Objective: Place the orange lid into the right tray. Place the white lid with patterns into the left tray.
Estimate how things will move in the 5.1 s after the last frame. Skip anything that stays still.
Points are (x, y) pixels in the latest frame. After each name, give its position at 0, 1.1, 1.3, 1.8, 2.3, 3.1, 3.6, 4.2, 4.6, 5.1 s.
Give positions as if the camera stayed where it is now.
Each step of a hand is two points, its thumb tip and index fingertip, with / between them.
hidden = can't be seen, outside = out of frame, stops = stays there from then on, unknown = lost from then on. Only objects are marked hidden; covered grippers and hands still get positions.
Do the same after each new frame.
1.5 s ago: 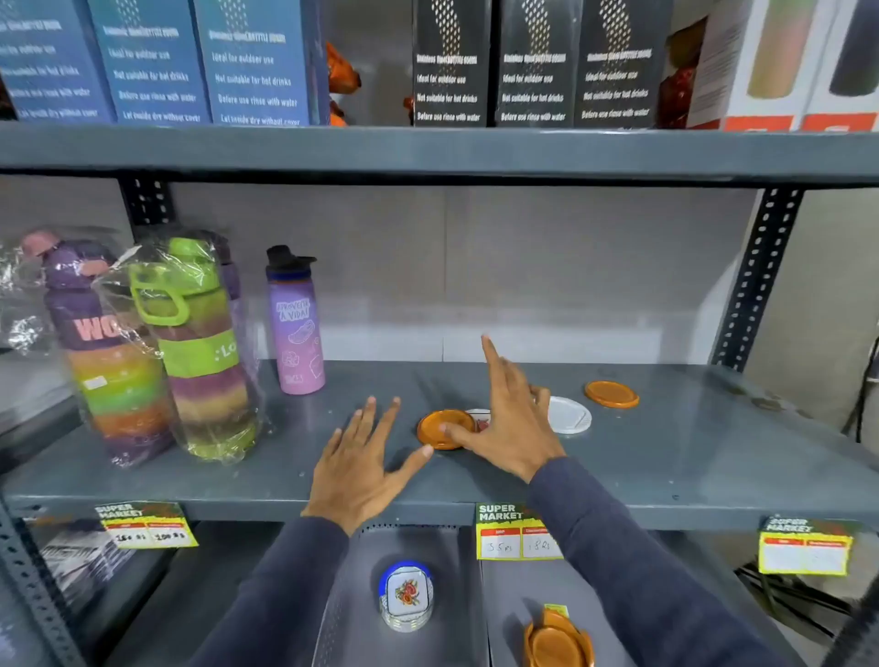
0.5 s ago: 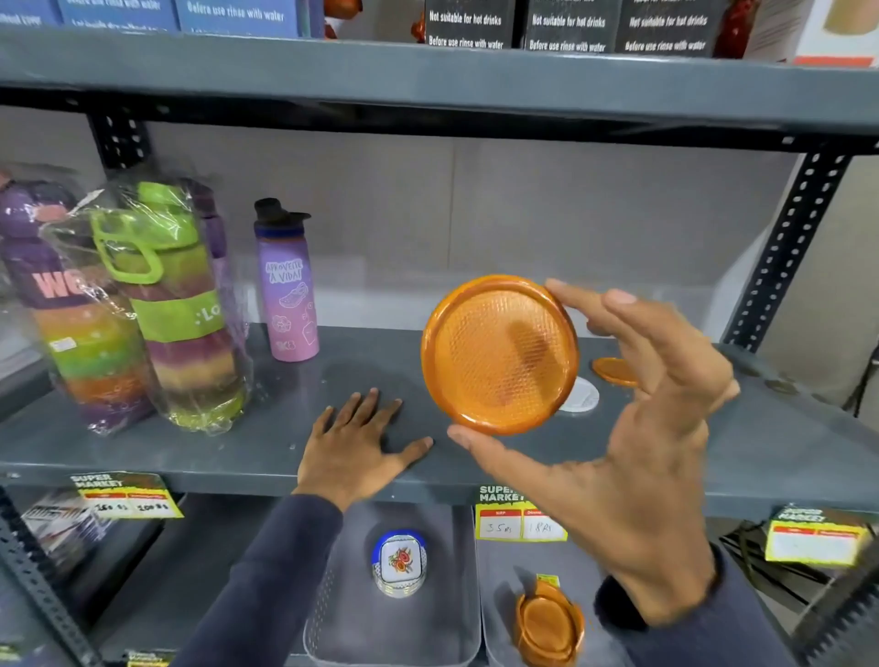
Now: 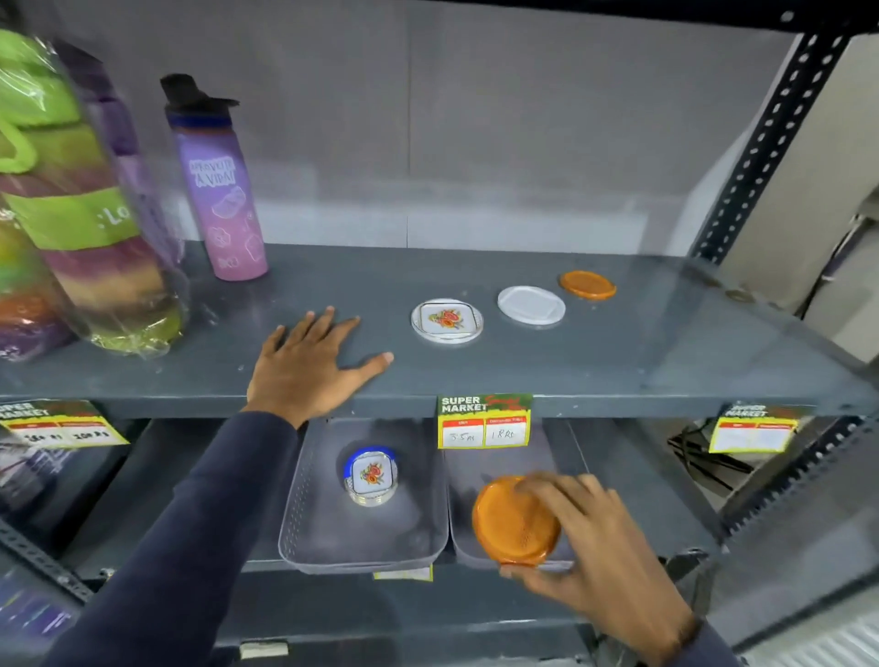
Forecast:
white lid with floral pattern: (446, 320) (446, 320) (446, 320) (446, 320) (440, 220) (373, 490) (366, 496) (370, 471) stops
right hand: (499, 579)/(513, 500) (497, 487)/(489, 479) (474, 413)/(522, 362) (408, 338)/(464, 272) (390, 304)/(530, 189) (365, 546)/(378, 491) (353, 520)/(366, 489) (365, 494)/(373, 460) (357, 483)/(369, 443) (386, 428)/(393, 389)

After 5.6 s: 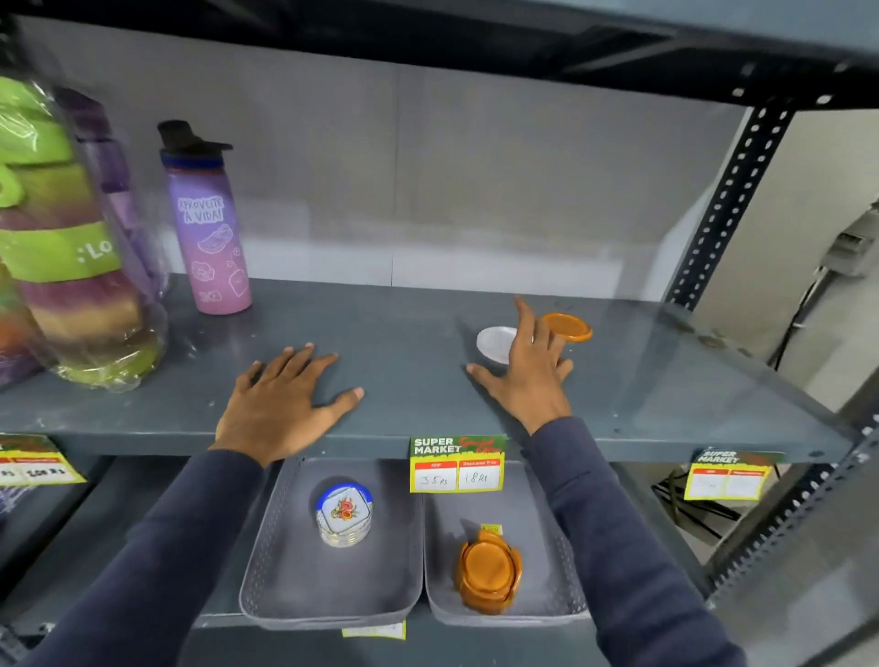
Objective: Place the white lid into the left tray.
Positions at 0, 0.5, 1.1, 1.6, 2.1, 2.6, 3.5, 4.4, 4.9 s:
white lid with plain back and floral face: (500, 344) (500, 326) (493, 298) (441, 352) (360, 550) (351, 533) (340, 509) stops
right hand: (468, 365)/(520, 302) (472, 341)/(529, 297) (444, 357)/(564, 271) (496, 348)/(405, 338) (381, 536)/(346, 545) (348, 550)/(345, 534) (325, 558)/(355, 482) (299, 506)/(309, 459) (475, 311)/(509, 260)

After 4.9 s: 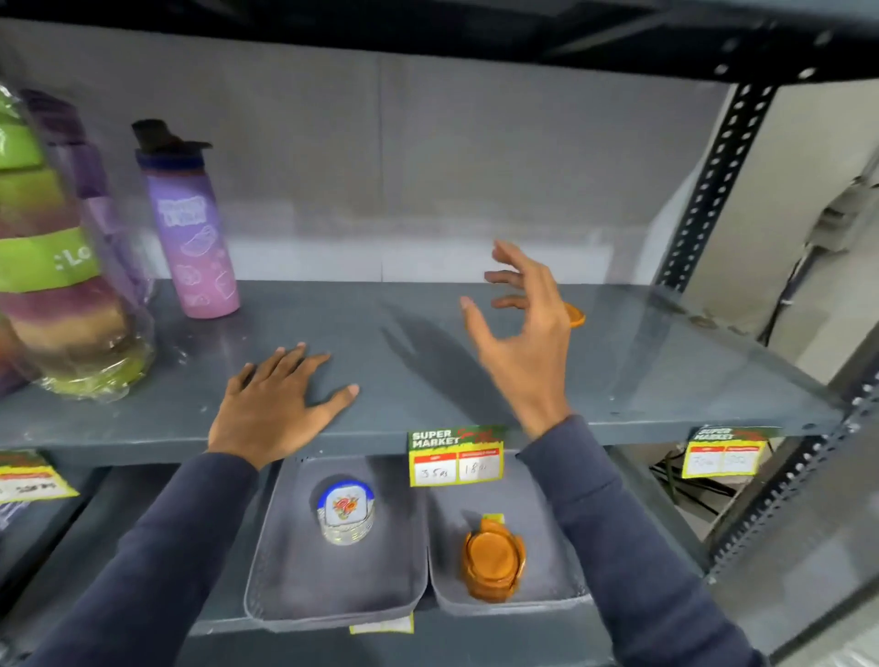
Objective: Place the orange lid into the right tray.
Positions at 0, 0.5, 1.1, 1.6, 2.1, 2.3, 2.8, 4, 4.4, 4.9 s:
white lid with plain back and floral face: (346, 505) (346, 505) (346, 505) (346, 505) (346, 505) (346, 505) (346, 505) (346, 505) (341, 505) (342, 535)
orange round lid: (573, 316) (573, 316) (539, 259) (600, 186) (544, 421) (536, 520) (506, 550) (491, 543) stops
stack of floral lids with blue rim: (346, 512) (346, 512) (346, 512) (346, 512) (346, 512) (346, 512) (346, 512) (346, 512) (340, 512) (340, 541)
right hand: (468, 301)/(499, 247) (540, 317)/(583, 289) (526, 289)/(580, 251) (570, 282)/(724, 184) (544, 493)/(618, 411) (544, 583)/(568, 504) (502, 565)/(517, 554) (386, 530)/(398, 481) (345, 549)/(349, 471) (345, 579)/(337, 507)

